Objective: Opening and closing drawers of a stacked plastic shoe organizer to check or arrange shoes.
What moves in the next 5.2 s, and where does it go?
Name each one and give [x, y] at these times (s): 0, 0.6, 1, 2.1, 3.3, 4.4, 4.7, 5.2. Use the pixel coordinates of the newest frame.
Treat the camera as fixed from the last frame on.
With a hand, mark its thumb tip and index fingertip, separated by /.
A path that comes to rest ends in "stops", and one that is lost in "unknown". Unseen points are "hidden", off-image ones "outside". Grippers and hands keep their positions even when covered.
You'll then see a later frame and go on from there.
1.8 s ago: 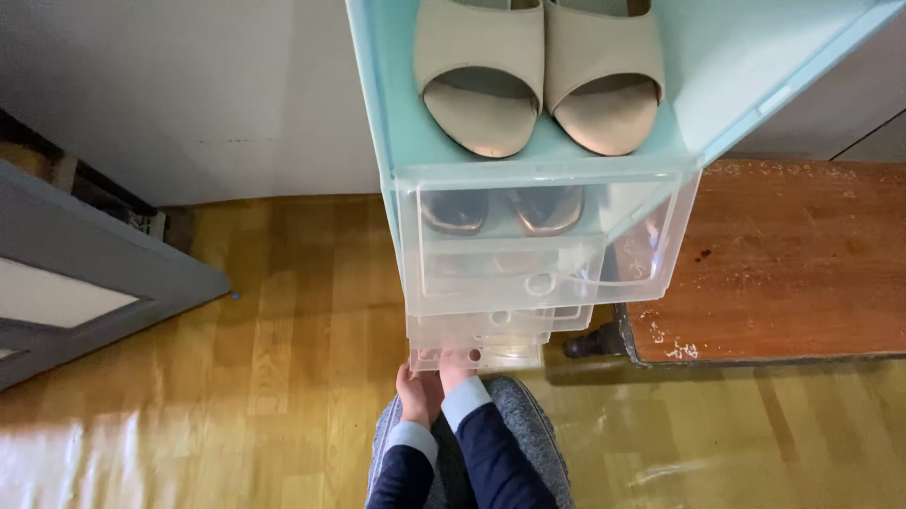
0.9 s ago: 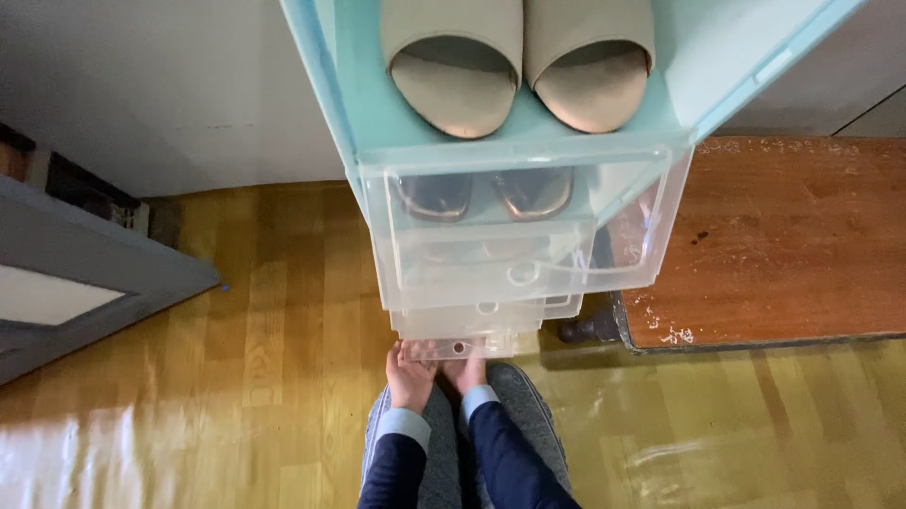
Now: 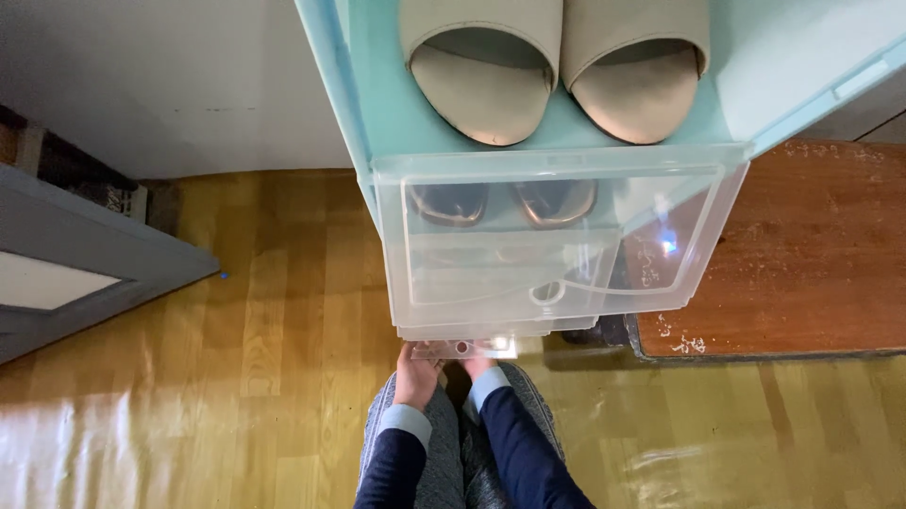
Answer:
clear plastic shoe box door: [462, 348] [464, 342] [446, 339] stops
left hand: [411, 339]/[426, 338] [411, 337]/[430, 329] [401, 343]/[386, 333] [429, 375]/[405, 341] [429, 370]/[400, 340] stops
right hand: [479, 330]/[469, 324] [473, 332]/[459, 331] [451, 372]/[436, 366] [427, 270]/[388, 232] [393, 187]/[406, 98] [428, 227]/[449, 172] [425, 222]/[428, 176] [457, 218]/[499, 176]

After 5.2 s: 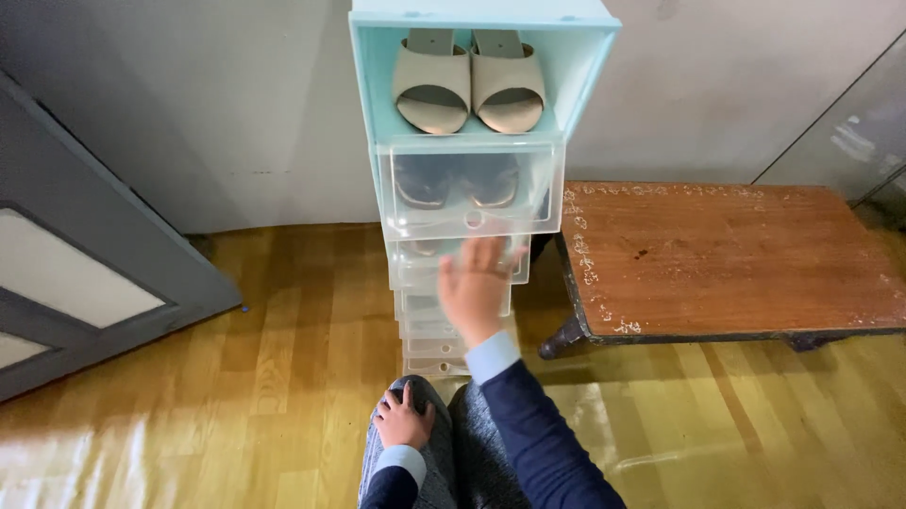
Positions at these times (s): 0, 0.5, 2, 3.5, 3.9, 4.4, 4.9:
clear plastic shoe box door: [471, 188] [471, 188] [477, 201] [487, 198] stops
right hand: [448, 254]/[477, 221] [469, 283]/[489, 249] [503, 226]/[471, 189] [453, 290]/[413, 291] [562, 267]/[518, 244] [515, 288]/[559, 254] [490, 309]/[525, 269]

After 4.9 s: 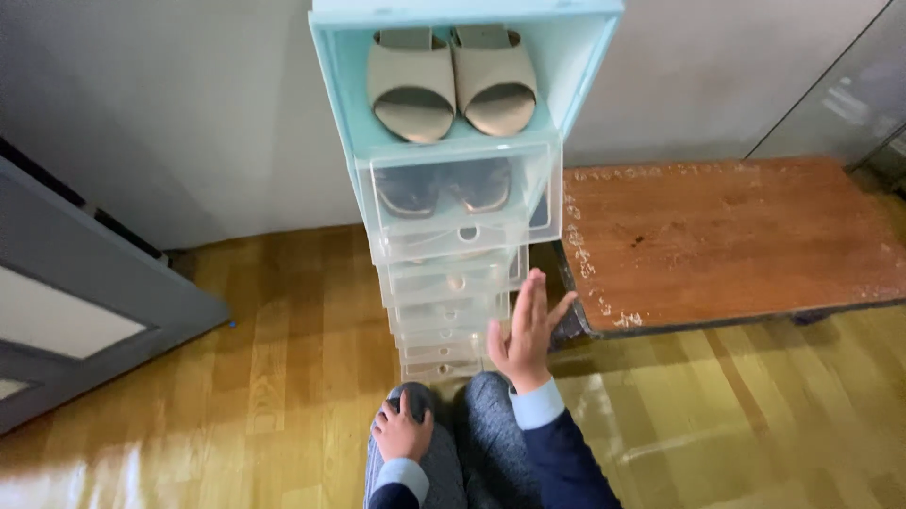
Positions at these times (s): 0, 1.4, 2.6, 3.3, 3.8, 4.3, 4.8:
right hand: [479, 312]/[512, 270] [515, 296]/[521, 272] [448, 282]/[464, 231] [530, 305]/[527, 301] [466, 328]/[479, 301] [425, 360]/[420, 358] [462, 303]/[429, 291]

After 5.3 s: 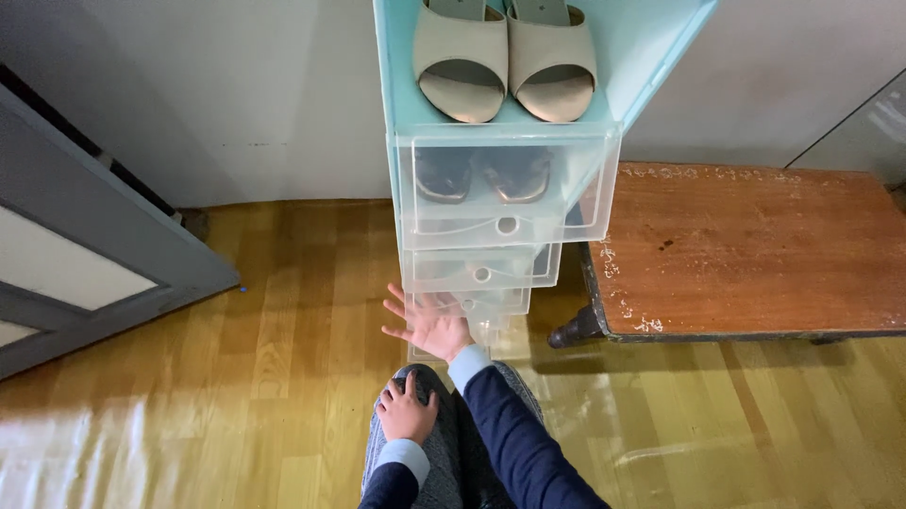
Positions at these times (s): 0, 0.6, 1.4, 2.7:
right hand: [444, 287]/[411, 278] [470, 334]/[465, 345] [535, 316]/[536, 311] [559, 290]/[544, 271]

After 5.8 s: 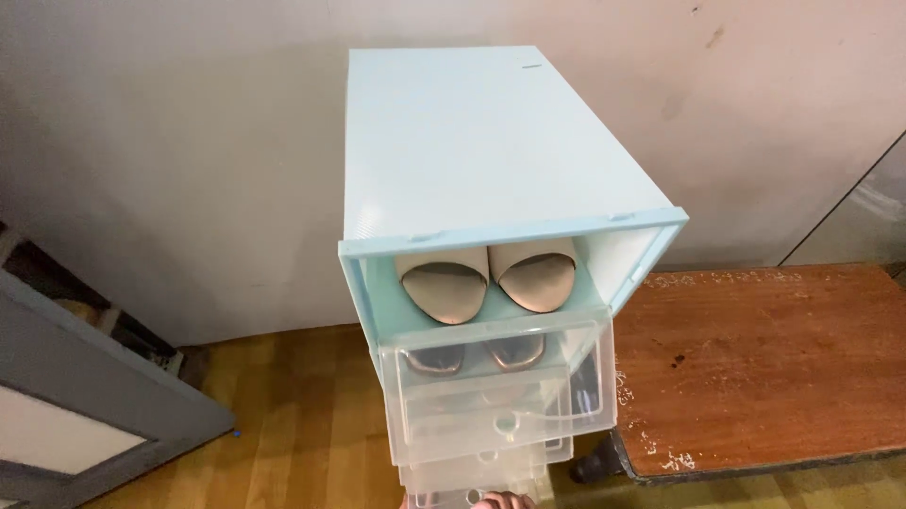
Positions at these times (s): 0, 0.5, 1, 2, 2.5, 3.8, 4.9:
clear plastic shoe box door: [467, 495] [467, 476] [459, 475] [463, 461] [463, 463] [469, 454] [471, 445]
right hand: [476, 495]/[480, 497] [478, 491]/[476, 486] [481, 476]/[485, 454] outside/[476, 508] [480, 435]/[519, 402] [449, 466]/[449, 446] outside

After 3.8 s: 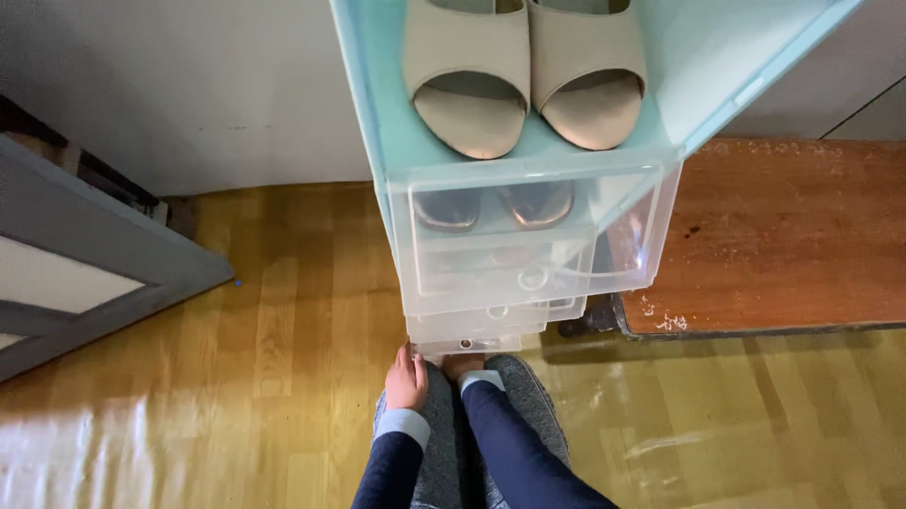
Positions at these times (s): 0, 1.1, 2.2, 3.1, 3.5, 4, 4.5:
left hand: [419, 355]/[411, 341] [408, 350]/[402, 338] [652, 248]/[664, 161] [608, 274]/[605, 175] [457, 282]/[491, 238] [430, 282]/[402, 215] [349, 199]/[350, 188]
right hand: [443, 352]/[443, 334] [459, 413]/[452, 407] [483, 369]/[503, 337] [483, 370]/[497, 345] [483, 370]/[497, 345] [483, 370]/[497, 345] [484, 372]/[495, 365]

